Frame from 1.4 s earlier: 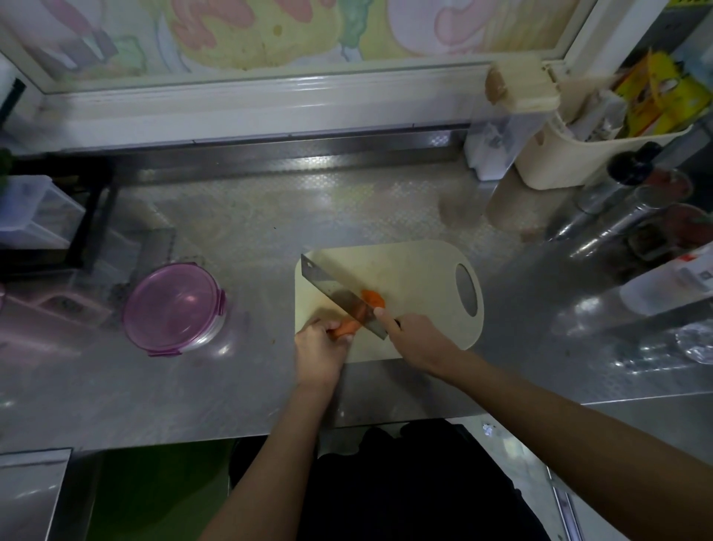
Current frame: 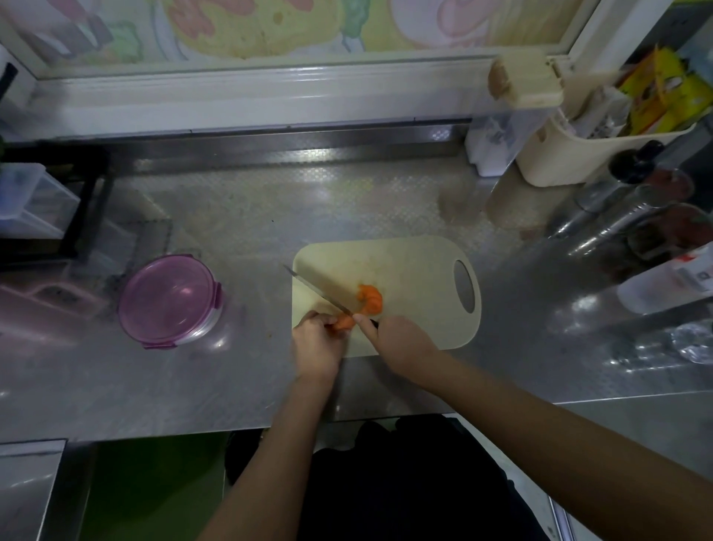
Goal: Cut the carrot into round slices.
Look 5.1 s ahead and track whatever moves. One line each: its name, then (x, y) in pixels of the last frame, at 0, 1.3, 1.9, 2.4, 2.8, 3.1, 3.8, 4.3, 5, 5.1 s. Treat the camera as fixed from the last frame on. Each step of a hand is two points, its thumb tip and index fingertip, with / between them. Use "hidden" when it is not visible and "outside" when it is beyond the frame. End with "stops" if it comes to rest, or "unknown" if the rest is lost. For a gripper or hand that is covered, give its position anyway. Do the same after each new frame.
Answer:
kitchen knife with black handle: (331, 300) (336, 292) (332, 298) (324, 297) (321, 296) (322, 294) (327, 298) (337, 283) (328, 295) (327, 296)
right hand: (370, 314)/(372, 317) (367, 305)/(382, 341) (364, 313)/(371, 329) (351, 312)/(362, 298) (345, 311)/(358, 294) (349, 309)/(364, 285) (358, 316)/(370, 322) (361, 296)/(376, 331) (358, 308)/(380, 339) (359, 311)/(371, 324)

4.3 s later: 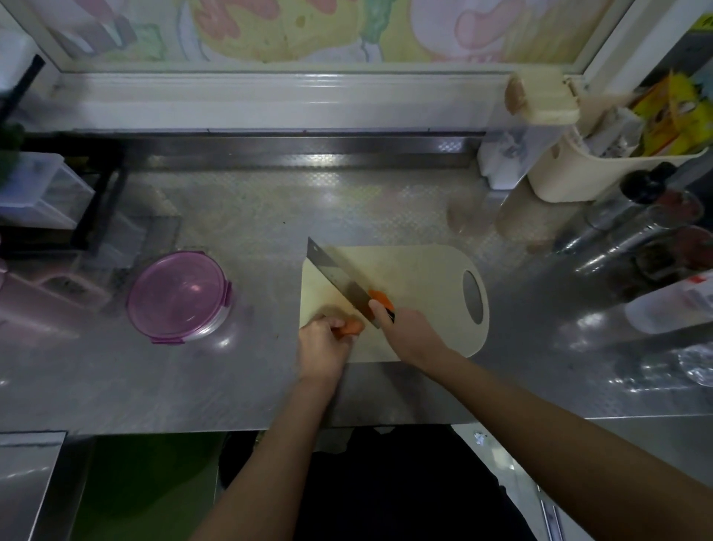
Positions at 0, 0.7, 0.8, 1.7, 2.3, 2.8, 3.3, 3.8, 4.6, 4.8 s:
kitchen knife with black handle: (349, 287) (340, 298) (338, 299) (337, 294) (344, 292) (335, 297) (338, 299) (335, 299) (329, 299) (327, 296)
right hand: (371, 301)/(385, 337) (369, 313)/(389, 345) (369, 316)/(380, 330) (362, 306)/(371, 293) (375, 308)/(378, 331) (366, 314)/(374, 324) (371, 320)/(382, 345) (371, 321)/(381, 342) (347, 317)/(362, 316) (355, 316)/(362, 298)

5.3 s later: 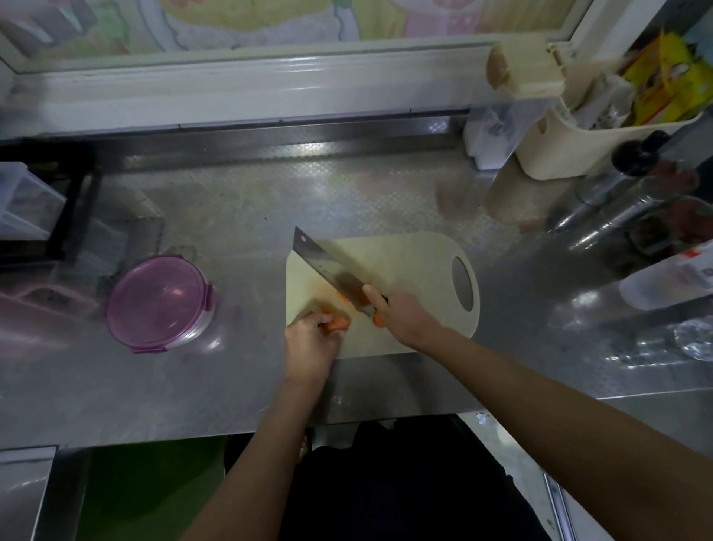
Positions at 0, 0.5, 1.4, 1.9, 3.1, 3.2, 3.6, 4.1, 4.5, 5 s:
kitchen knife with black handle: (339, 277) (331, 286) (336, 291) (326, 289) (317, 289) (324, 290) (334, 280) (328, 291) (315, 287) (321, 287)
right hand: (365, 286)/(381, 324) (362, 298)/(375, 324) (370, 303)/(373, 330) (358, 305)/(362, 302) (346, 304)/(350, 286) (350, 302)/(352, 286) (363, 293)/(372, 324) (359, 304)/(371, 324) (342, 303)/(344, 296) (347, 299)/(350, 291)

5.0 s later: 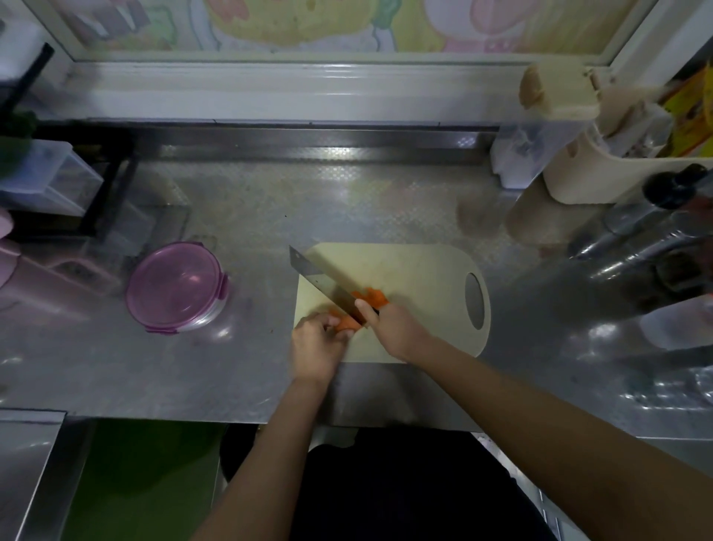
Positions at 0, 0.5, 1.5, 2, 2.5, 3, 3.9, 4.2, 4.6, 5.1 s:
right hand: (357, 303)/(360, 296) (372, 295)/(386, 336) (372, 311)/(385, 348) (366, 308)/(366, 332) (350, 301)/(358, 295) (351, 301)/(356, 298) (361, 297)/(369, 316) (366, 298)/(369, 327) (368, 305)/(379, 334) (359, 302)/(368, 310)

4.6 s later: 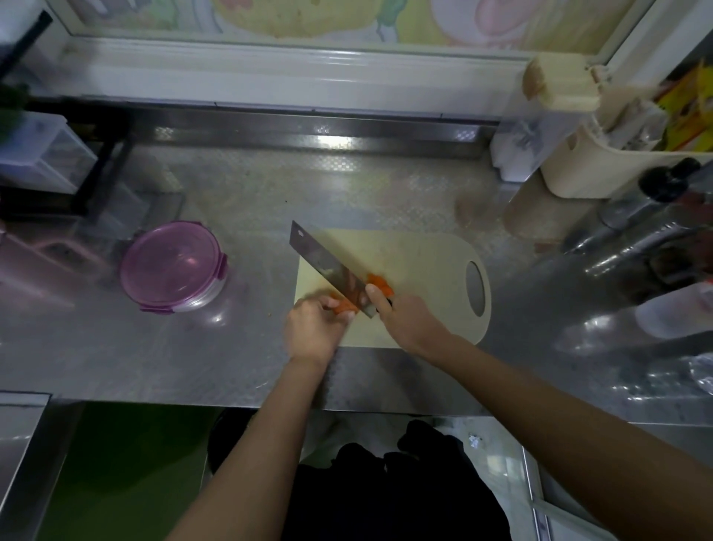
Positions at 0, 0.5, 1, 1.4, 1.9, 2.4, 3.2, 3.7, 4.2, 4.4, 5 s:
right hand: (372, 286)/(383, 315) (363, 283)/(370, 295) (353, 287)/(352, 283) (375, 293)/(378, 321) (380, 298)/(394, 333) (376, 296)/(391, 332) (351, 288)/(351, 288) (366, 300)/(366, 297) (352, 297)/(352, 280) (360, 284)/(361, 274) (376, 285)/(385, 315)

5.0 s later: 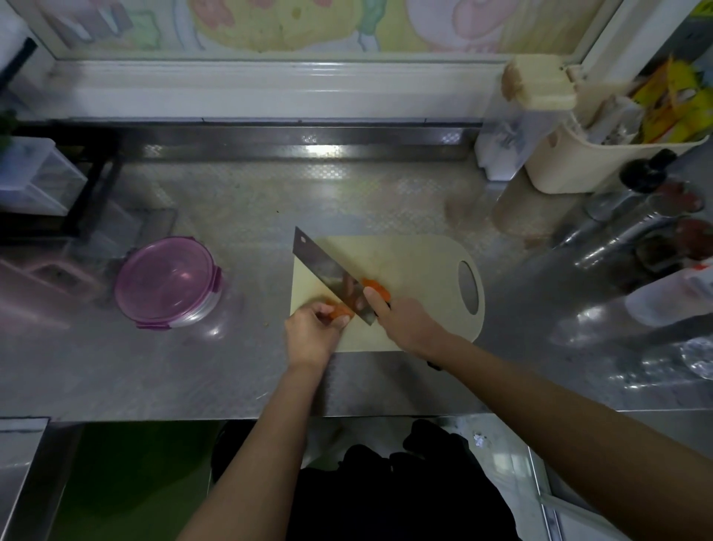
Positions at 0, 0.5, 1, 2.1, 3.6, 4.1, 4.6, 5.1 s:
kitchen knife with black handle: (338, 279) (338, 285) (316, 279) (335, 285) (344, 297) (324, 285) (325, 286) (331, 280)
right hand: (369, 290)/(380, 319) (366, 295)/(363, 308) (338, 292)/(345, 301) (364, 299)/(379, 320) (381, 313)/(385, 328) (350, 303)/(352, 284) (354, 302)/(354, 283) (366, 295)/(371, 321)

